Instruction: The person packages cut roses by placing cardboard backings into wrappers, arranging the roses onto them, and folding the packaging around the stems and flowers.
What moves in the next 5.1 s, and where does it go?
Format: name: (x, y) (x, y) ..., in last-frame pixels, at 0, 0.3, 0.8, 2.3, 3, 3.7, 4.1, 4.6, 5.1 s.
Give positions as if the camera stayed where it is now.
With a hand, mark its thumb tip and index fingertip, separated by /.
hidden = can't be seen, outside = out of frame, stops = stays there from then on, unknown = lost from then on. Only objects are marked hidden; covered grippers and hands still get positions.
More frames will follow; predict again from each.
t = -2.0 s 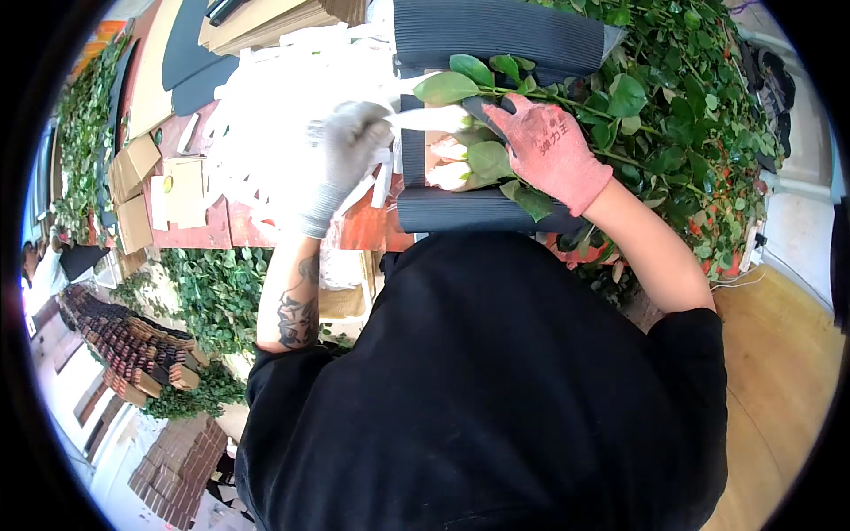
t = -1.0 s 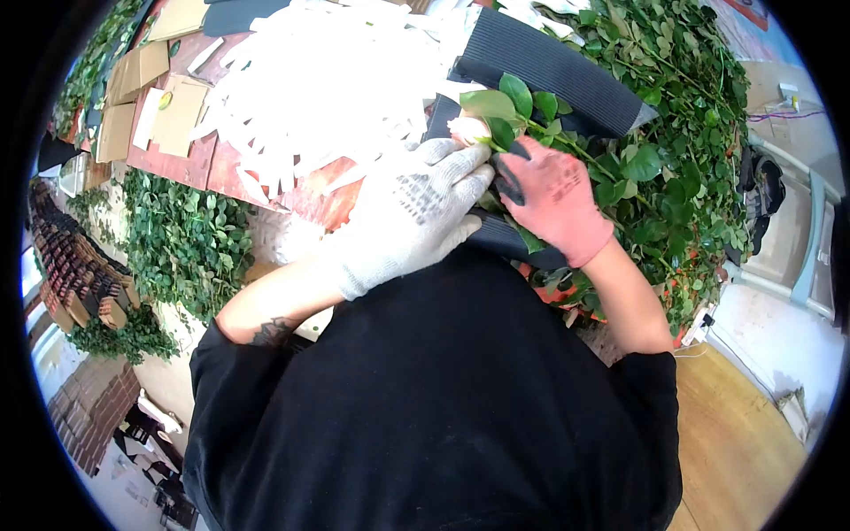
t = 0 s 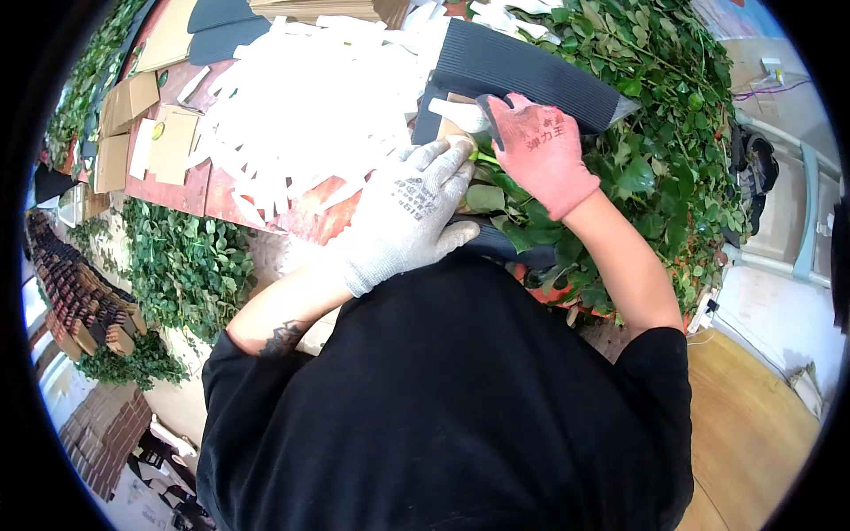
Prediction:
pale pink rose: hidden hidden hidden (557, 32) (557, 32) (559, 37) (540, 62) (505, 111) (493, 109)
left hand: (472, 226)/(467, 163) (472, 227)/(468, 165) (445, 121)/(451, 109) (493, 198)/(508, 143) (495, 197)/(499, 148) (493, 202)/(504, 150) unknown
right hand: (495, 141)/(483, 101) (505, 152)/(498, 115) (509, 157)/(496, 127) (756, 55)/(755, 43) unknown

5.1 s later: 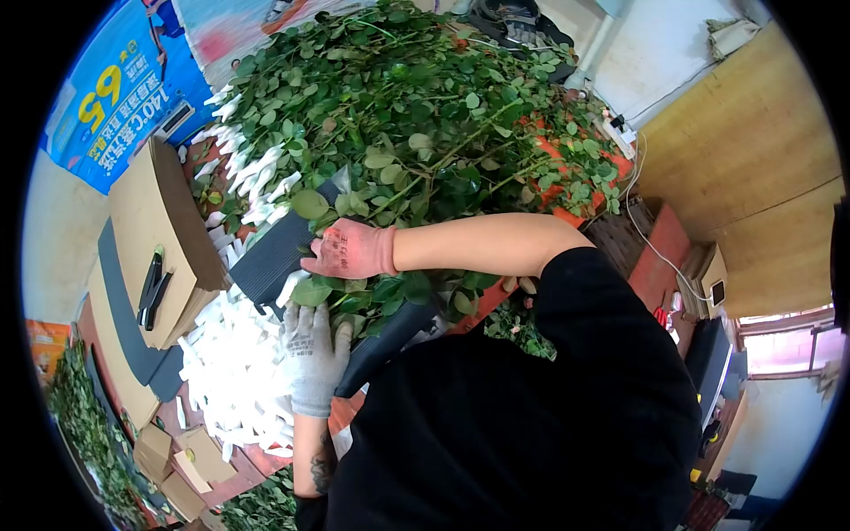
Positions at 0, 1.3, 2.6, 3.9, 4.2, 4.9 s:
pale pink rose: hidden (227, 105) (308, 284) (329, 277) stops
pale pink rose: (296, 283) (336, 177) hidden hidden hidden hidden
white mesh bud sleeve: hidden (224, 109) (303, 290) (320, 285) (315, 291) (310, 294)
left hand: (344, 327)/(320, 302) (344, 330)/(320, 298) (364, 328)/(338, 303) (309, 307)/(302, 310) (293, 323)/(293, 321) (308, 301)/(303, 299)
right hand: (326, 265)/(307, 259) (242, 92)/(239, 84) (356, 240)/(355, 237) (390, 255)/(360, 256) stops

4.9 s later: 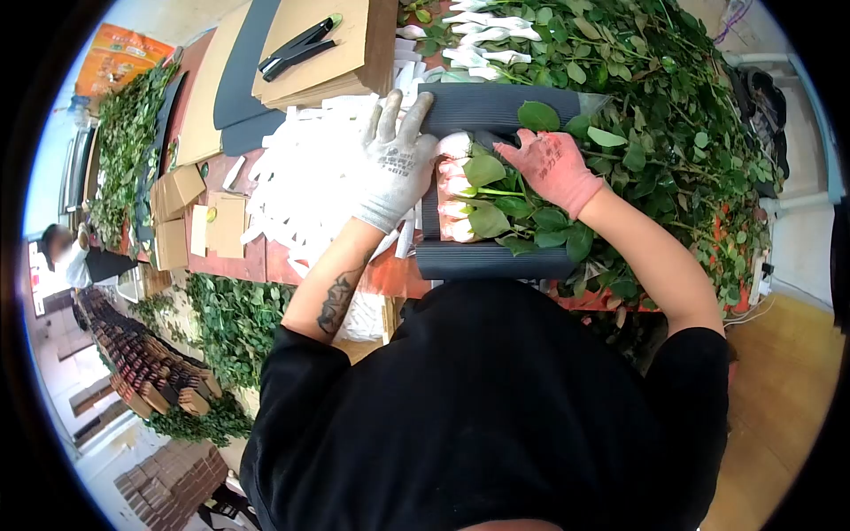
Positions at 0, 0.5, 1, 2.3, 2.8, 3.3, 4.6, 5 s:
left hand: (432, 153)/(429, 149) (313, 177)/(318, 154) (439, 190)/(460, 169) (425, 203)/(421, 170) (432, 227)/(417, 166) (438, 234)/(417, 167) (383, 227)/(388, 212) (403, 233)/(403, 214)
right hand: (528, 159)/(497, 143) (528, 160)/(495, 144) (526, 154)/(495, 142) (490, 179)/(482, 154) (495, 179)/(487, 152) (502, 178)/(492, 149) (508, 180)/(495, 152) (525, 183)/(522, 149)

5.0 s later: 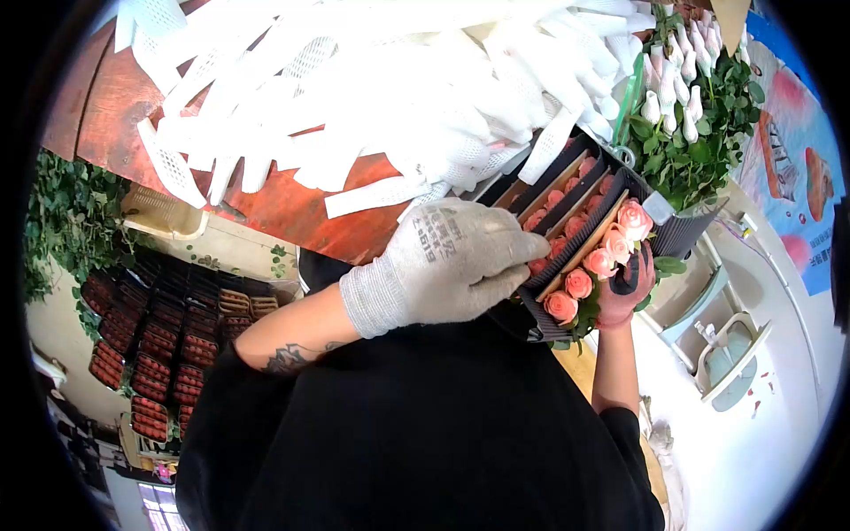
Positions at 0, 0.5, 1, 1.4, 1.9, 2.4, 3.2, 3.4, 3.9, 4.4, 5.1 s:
left hand: (513, 275)/(532, 246) (553, 284)/(616, 207) (542, 297)/(611, 200) (555, 287)/(619, 187) (564, 293)/(571, 272) (538, 291)/(524, 273) (551, 235)/(562, 220) (526, 166)/(537, 159) (544, 139)/(553, 141) (600, 225)/(633, 182) (538, 292)/(620, 218)

